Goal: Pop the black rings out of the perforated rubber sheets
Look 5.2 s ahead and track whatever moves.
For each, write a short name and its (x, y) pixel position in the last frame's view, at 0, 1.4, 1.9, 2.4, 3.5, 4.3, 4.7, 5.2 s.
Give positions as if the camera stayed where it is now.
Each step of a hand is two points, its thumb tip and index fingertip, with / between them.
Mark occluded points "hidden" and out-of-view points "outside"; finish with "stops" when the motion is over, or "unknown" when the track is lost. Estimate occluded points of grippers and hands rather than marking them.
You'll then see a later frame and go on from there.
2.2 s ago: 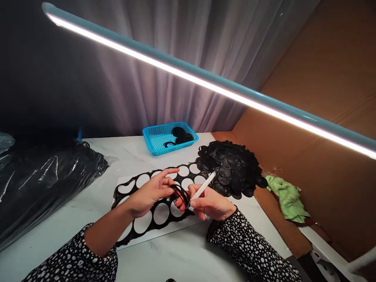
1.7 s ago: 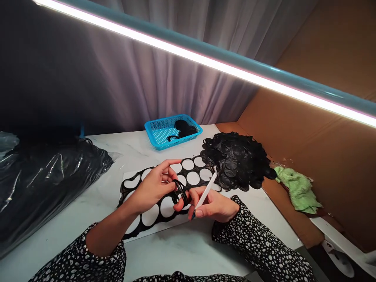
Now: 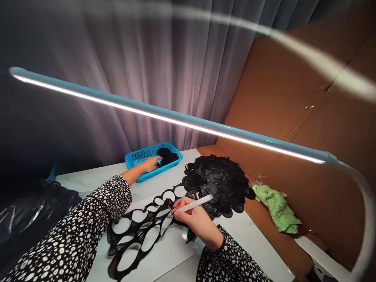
white pen-like tool: (194, 204) (160, 215) (128, 233) (197, 215) (199, 179) (202, 180) (215, 262) (216, 232)
black rubber sheet with molded circles: hidden hidden outside (144, 262) (135, 192) (143, 221) (125, 255) (125, 259)
single thin black ring: hidden hidden hidden (83, 263) (83, 263) hidden hidden (113, 214)
left hand: (162, 162)/(161, 159) (70, 200)/(78, 194) outside outside (58, 222)/(67, 218) (94, 229)/(92, 227) outside (115, 208)/(111, 208)
right hand: (173, 215)/(179, 215) (135, 220)/(147, 224) (103, 219)/(100, 220) (180, 201)/(181, 207) (180, 167)/(187, 175) (185, 170)/(190, 177) (189, 245)/(189, 248) (207, 206)/(207, 193)

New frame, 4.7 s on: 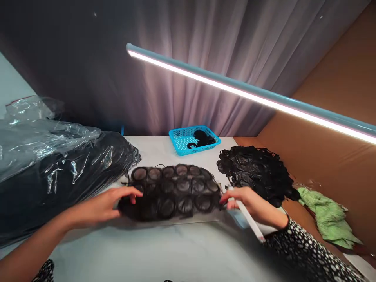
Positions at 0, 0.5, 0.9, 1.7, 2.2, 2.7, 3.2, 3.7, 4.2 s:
white pen-like tool: (249, 219) (258, 198) (243, 201) (252, 197) (224, 158) (212, 152) (231, 211) (242, 210) (238, 210)
single thin black ring: hidden (161, 167) (174, 171) (218, 186) (211, 155) hidden hidden hidden hidden
left hand: (127, 206)/(140, 196) (161, 163)/(158, 163) (179, 159)/(175, 159) (217, 176)/(218, 173) (198, 171)/(201, 164) (199, 197)/(202, 182) (213, 219)/(217, 209) (210, 223)/(214, 214) (209, 227)/(214, 217)
right hand: (226, 201)/(224, 204) (252, 177)/(254, 167) (232, 183)/(233, 190) (230, 187)/(238, 194) (213, 152)/(223, 154) (204, 149)/(212, 151) (224, 200)/(233, 203) (233, 198)/(242, 203) (220, 206)/(221, 207)

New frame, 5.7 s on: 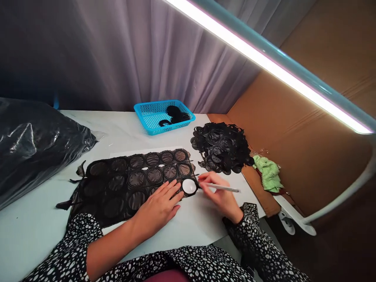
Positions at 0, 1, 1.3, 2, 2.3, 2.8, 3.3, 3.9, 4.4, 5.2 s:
white pen-like tool: (220, 187) (198, 165) (202, 169) (195, 152) (194, 152) (206, 134) (181, 153) (179, 159) (202, 139) (185, 169)
left hand: (179, 203)/(185, 195) (184, 198)/(185, 181) (183, 201)/(186, 181) (182, 187)/(181, 169) (182, 187)/(181, 169) (182, 189)/(180, 169) (168, 190)/(168, 171) (169, 190)/(170, 174) (169, 190)/(171, 174) (168, 204)/(173, 186)
right hand: (203, 183)/(204, 188) (187, 172)/(190, 174) (195, 162)/(193, 163) (184, 159)/(187, 161) (184, 159)/(185, 160) (201, 135)/(199, 137) (170, 162)/(174, 164) (169, 166)/(169, 168) (194, 140)/(193, 142) (174, 178)/(177, 179)

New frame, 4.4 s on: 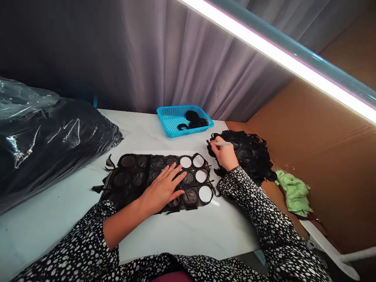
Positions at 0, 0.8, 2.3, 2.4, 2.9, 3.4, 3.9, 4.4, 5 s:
white pen-like tool: (221, 144) (202, 172) hidden (174, 182) (256, 146) (166, 155) stops
left hand: (184, 191)/(187, 176) (182, 205)/(188, 187) (171, 191)/(171, 173) (171, 191)/(171, 173) (167, 191)/(165, 170) (157, 191)/(156, 173) stops
right hand: (212, 144)/(212, 146) (190, 180)/(193, 181) (172, 170)/(170, 172) (172, 171)/(168, 172) (244, 146)/(247, 152) (154, 166)/(156, 168) stops

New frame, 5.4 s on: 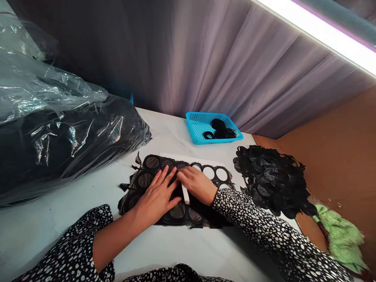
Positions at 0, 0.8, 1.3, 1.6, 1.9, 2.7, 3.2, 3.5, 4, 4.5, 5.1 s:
white pen-like tool: (184, 191) (180, 159) (178, 159) (177, 181) (172, 175) (161, 158) (153, 185) (202, 132) (308, 186) (319, 173) (221, 159)
small black rubber disc: hidden hidden hidden hidden (173, 147) (173, 148) (173, 148) (173, 148) (180, 143) hidden hidden
left hand: (181, 196)/(182, 178) (168, 195)/(168, 177) (168, 195)/(167, 177) (167, 195)/(167, 178) (168, 194)/(168, 177) (154, 191)/(149, 176) (153, 191)/(150, 179) (151, 191)/(148, 177) (184, 141)/(181, 138) (241, 167)/(248, 161) (159, 157)/(153, 158)
right hand: (182, 178)/(180, 180) (169, 170)/(170, 171) (167, 170)/(169, 170) (166, 178)/(164, 179) (181, 139)/(179, 142) (151, 169)/(152, 169) (148, 175)/(146, 177) (190, 131)/(187, 134) (281, 174)/(277, 179) (292, 161)/(287, 165) (221, 158)/(221, 155)

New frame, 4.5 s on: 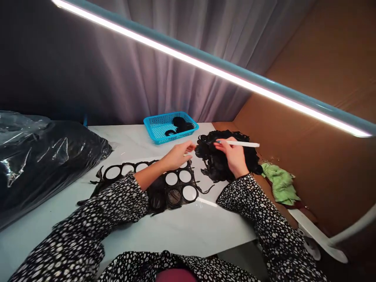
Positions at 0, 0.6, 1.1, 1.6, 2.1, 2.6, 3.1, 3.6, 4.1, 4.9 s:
white pen-like tool: (241, 143) (182, 154) (192, 149) (201, 176) (197, 181) (211, 162) (182, 184) (175, 214) (177, 168) (191, 155)
black rubber sheet with molded circles: (143, 188) (144, 190) (154, 181) stops
left hand: (191, 156)/(195, 150) (121, 168)/(115, 171) (131, 157)/(128, 157) (179, 210)/(182, 192) (176, 211)/(182, 195) (175, 214)/(181, 194) (161, 220)/(169, 200) (161, 219)/(169, 200) (164, 199)/(166, 181) (163, 199)/(166, 182)
right hand: (223, 140)/(223, 144) (181, 153)/(182, 151) (191, 148)/(192, 146) (186, 183)/(190, 187) (185, 187)/(188, 189) (203, 161)/(201, 163) (170, 192)/(173, 196) (170, 198)/(168, 201) (167, 174)/(167, 177) (182, 157)/(182, 161)

